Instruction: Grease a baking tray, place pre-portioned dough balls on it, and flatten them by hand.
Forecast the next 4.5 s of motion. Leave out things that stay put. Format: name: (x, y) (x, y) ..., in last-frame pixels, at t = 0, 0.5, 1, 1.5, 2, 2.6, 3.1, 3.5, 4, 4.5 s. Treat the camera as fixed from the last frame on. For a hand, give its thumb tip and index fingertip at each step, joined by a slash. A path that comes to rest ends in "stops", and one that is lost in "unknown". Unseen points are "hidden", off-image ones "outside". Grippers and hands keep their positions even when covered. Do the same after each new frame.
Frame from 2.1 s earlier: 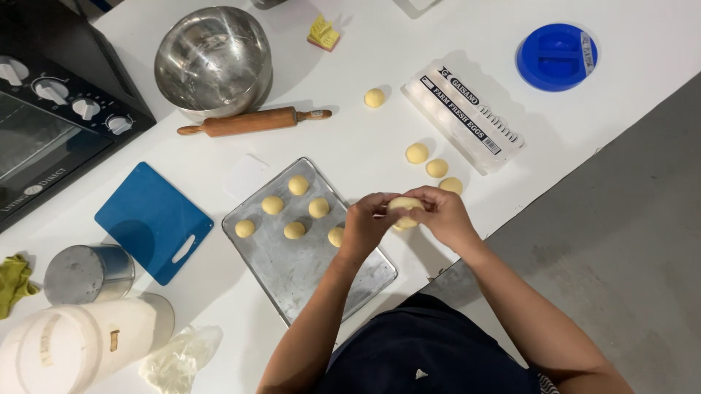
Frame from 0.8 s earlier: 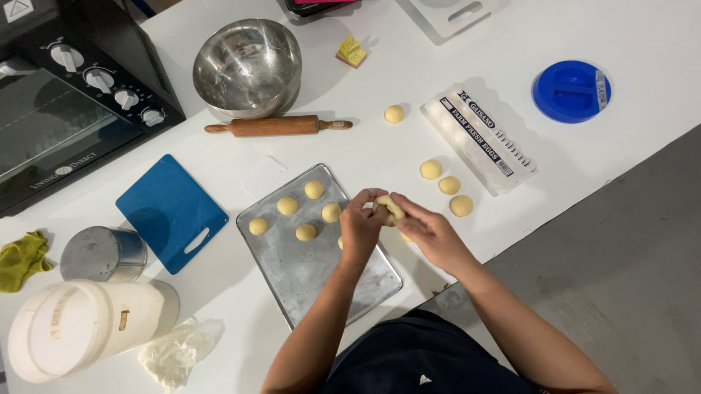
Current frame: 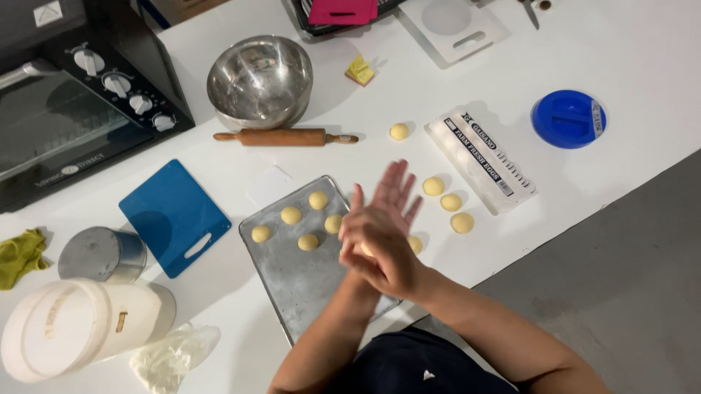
yellow dough ball: (367, 248) (367, 234) (385, 203) (355, 245) (380, 214) (369, 227) (339, 223) (361, 197) (334, 216) (308, 223)
left hand: (353, 187)/(393, 161) (336, 177)/(379, 158) (358, 193)/(393, 179) (325, 183)/(362, 165) (343, 189)/(383, 174) (322, 178)/(366, 160) (285, 187)/(329, 166) (290, 204)/(300, 186) (314, 232)/(306, 219) (279, 233)/(294, 218)
right hand: (346, 253)/(357, 242) (354, 267)/(358, 254) (345, 218)/(357, 195) (330, 273)/(334, 245) (334, 228)/(348, 207) (332, 243)/(339, 231) (322, 251)/(328, 195) (369, 188)/(340, 193) (317, 232)/(314, 204) (295, 239)/(289, 209)

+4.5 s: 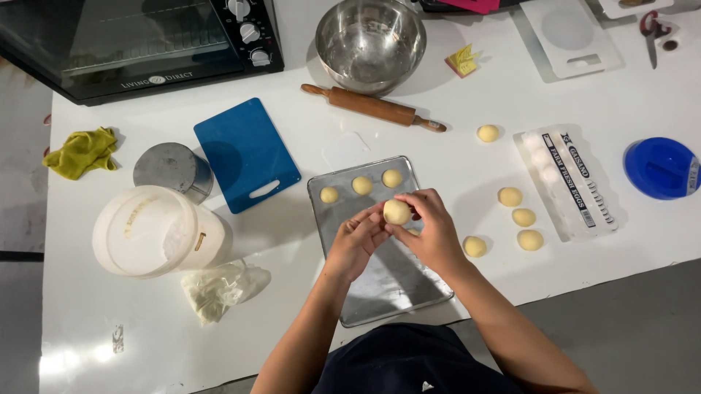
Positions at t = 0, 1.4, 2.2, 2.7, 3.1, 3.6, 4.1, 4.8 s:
yellow dough ball: (396, 211) (330, 225) stops
yellow dough ball: (474, 246) (471, 221) (456, 225) (426, 243) (437, 249) (471, 236) (434, 271) (385, 219)
left hand: (375, 216)/(387, 204) (394, 223)/(394, 216) (437, 226)/(447, 199) (405, 186)/(433, 174) (413, 168)/(445, 157) (419, 206)/(467, 205) (392, 204)/(428, 188) (368, 218)/(380, 206)
right hand: (391, 227)/(396, 196) (470, 216)/(470, 214) (457, 225)/(450, 214) (402, 246)/(411, 237) (418, 260)/(418, 246) (434, 235)/(445, 217) (399, 284)/(409, 266) (381, 229)/(382, 212)

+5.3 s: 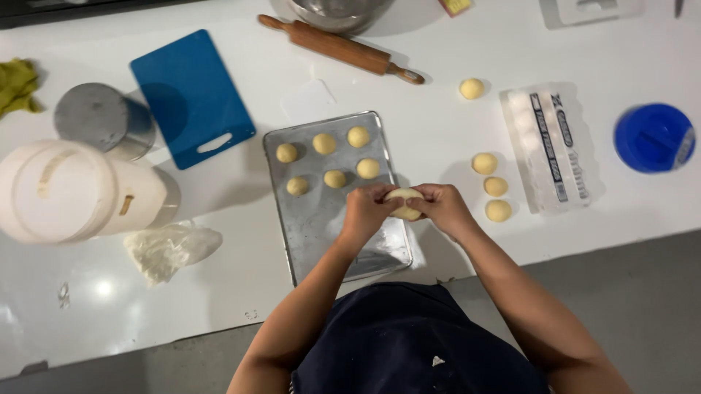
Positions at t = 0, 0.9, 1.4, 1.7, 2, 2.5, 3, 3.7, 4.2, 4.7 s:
yellow dough ball: (405, 204) (454, 188) (478, 181) (477, 190) (476, 197) (474, 213) (461, 203) (450, 246) (428, 242) (440, 218)
left hand: (402, 202)/(402, 188) (442, 216)/(441, 215) (413, 242)/(420, 235) (412, 224)/(422, 215) (416, 216)/(419, 195) (476, 215)/(472, 197) (465, 186)/(459, 202) (455, 229)/(443, 234) (422, 245)/(419, 235) (439, 212)/(434, 205)
right hand: (409, 201)/(403, 194) (442, 187)/(450, 163) (485, 146)/(495, 127) (418, 183)/(434, 155) (412, 175)/(432, 145) (495, 164)/(461, 155) (481, 173)/(462, 199) (456, 211)/(457, 238) (440, 245)/(437, 240) (446, 216)/(445, 213)

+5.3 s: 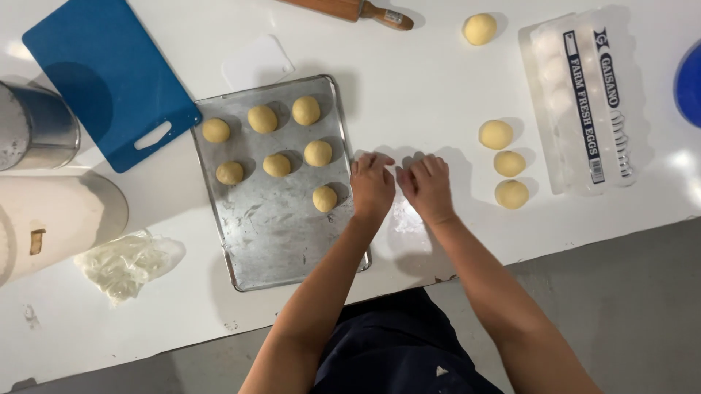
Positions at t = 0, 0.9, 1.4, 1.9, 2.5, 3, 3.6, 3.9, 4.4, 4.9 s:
yellow dough ball: hidden hidden hidden (419, 215) (416, 212) (378, 210) (292, 208) (297, 210) (307, 213) (290, 200)
yellow dough ball: (512, 195) (512, 195) (512, 195) (512, 195) (512, 195) (512, 195) (512, 195) (512, 195) (519, 197) (437, 202)
left hand: (383, 172)/(390, 163) (371, 167)/(373, 145) (369, 168)/(372, 148) (366, 187)/(376, 171) (360, 246)/(360, 223) (342, 247)/(341, 225) (290, 213)/(284, 195) (311, 206)/(311, 194) (318, 212)/(303, 189) (263, 221)/(255, 206)
right hand: (400, 172)/(407, 171) (395, 159)/(404, 158) (391, 201)/(390, 194) (404, 218)/(409, 209) (397, 212)/(410, 189) (370, 218)/(382, 189) (359, 198)/(356, 170) (546, 208)/(546, 196) (507, 194)/(522, 187) (445, 184)/(430, 191)

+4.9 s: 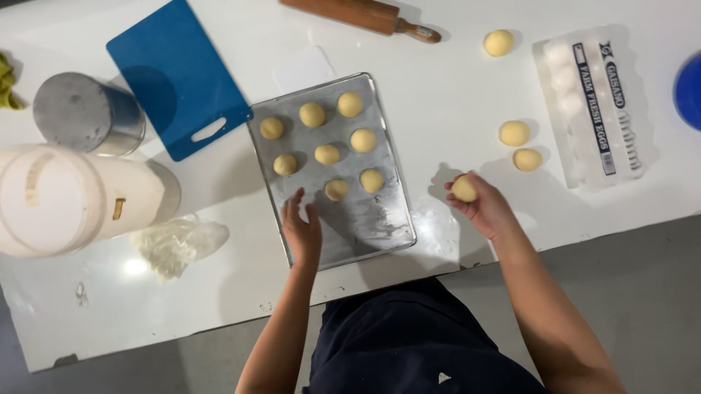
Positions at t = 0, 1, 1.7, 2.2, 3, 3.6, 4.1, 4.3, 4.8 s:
yellow dough ball: (464, 189) (293, 205) (294, 201) (293, 197) (297, 192) stops
yellow dough ball: (527, 160) (519, 157) (424, 209) (389, 202) stops
yellow dough ball: (514, 134) (514, 134) (514, 134) (514, 134) (374, 208) (360, 214) stops
yellow dough ball: (498, 43) (498, 43) (498, 43) (498, 43) (498, 43) (498, 43) (504, 38) (477, 59) (314, 236)
left hand: (308, 203)/(302, 188) (307, 208)/(283, 186) (310, 211)/(286, 185) (308, 213)/(294, 195) (282, 226)/(278, 224) (285, 225)/(281, 226) (279, 225)/(275, 227) stops
right hand: (472, 172)/(458, 180) (517, 159)/(539, 141) (415, 214)/(424, 197) (464, 156)/(482, 135) (369, 219)/(365, 196) (470, 60)/(491, 25) (488, 52)/(498, 35) (466, 70)/(474, 51) (316, 245)/(300, 221)

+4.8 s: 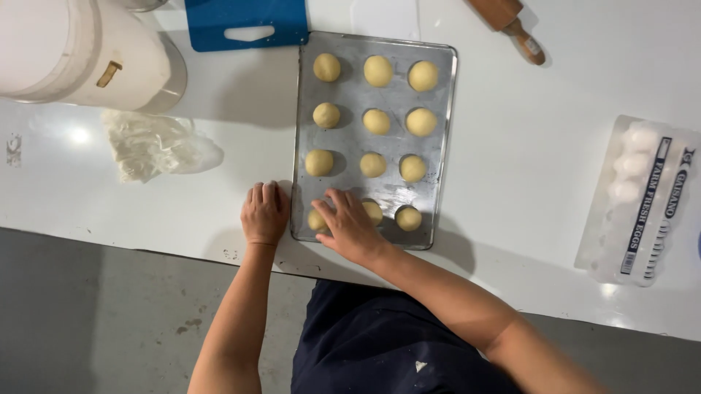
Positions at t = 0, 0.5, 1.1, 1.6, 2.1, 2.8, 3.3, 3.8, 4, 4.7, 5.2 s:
left hand: (280, 189)/(275, 189) (278, 193)/(273, 191) (295, 202)/(292, 199) (330, 230)/(339, 220) (332, 195)/(335, 175) (361, 230)/(361, 186) (365, 239)/(361, 182) (422, 229)/(426, 179) (418, 229)/(422, 177) (403, 143)/(407, 103) (406, 158)/(410, 114)
right hand: (322, 234)/(316, 203) (454, 220)/(452, 212) (443, 233)/(442, 218) (456, 227)/(457, 215) (463, 232)/(468, 225) (396, 181)/(447, 169) (390, 182)/(450, 169) (507, 194)/(541, 190) (501, 195)/(536, 188) (406, 113)/(457, 103) (409, 116)/(458, 103)

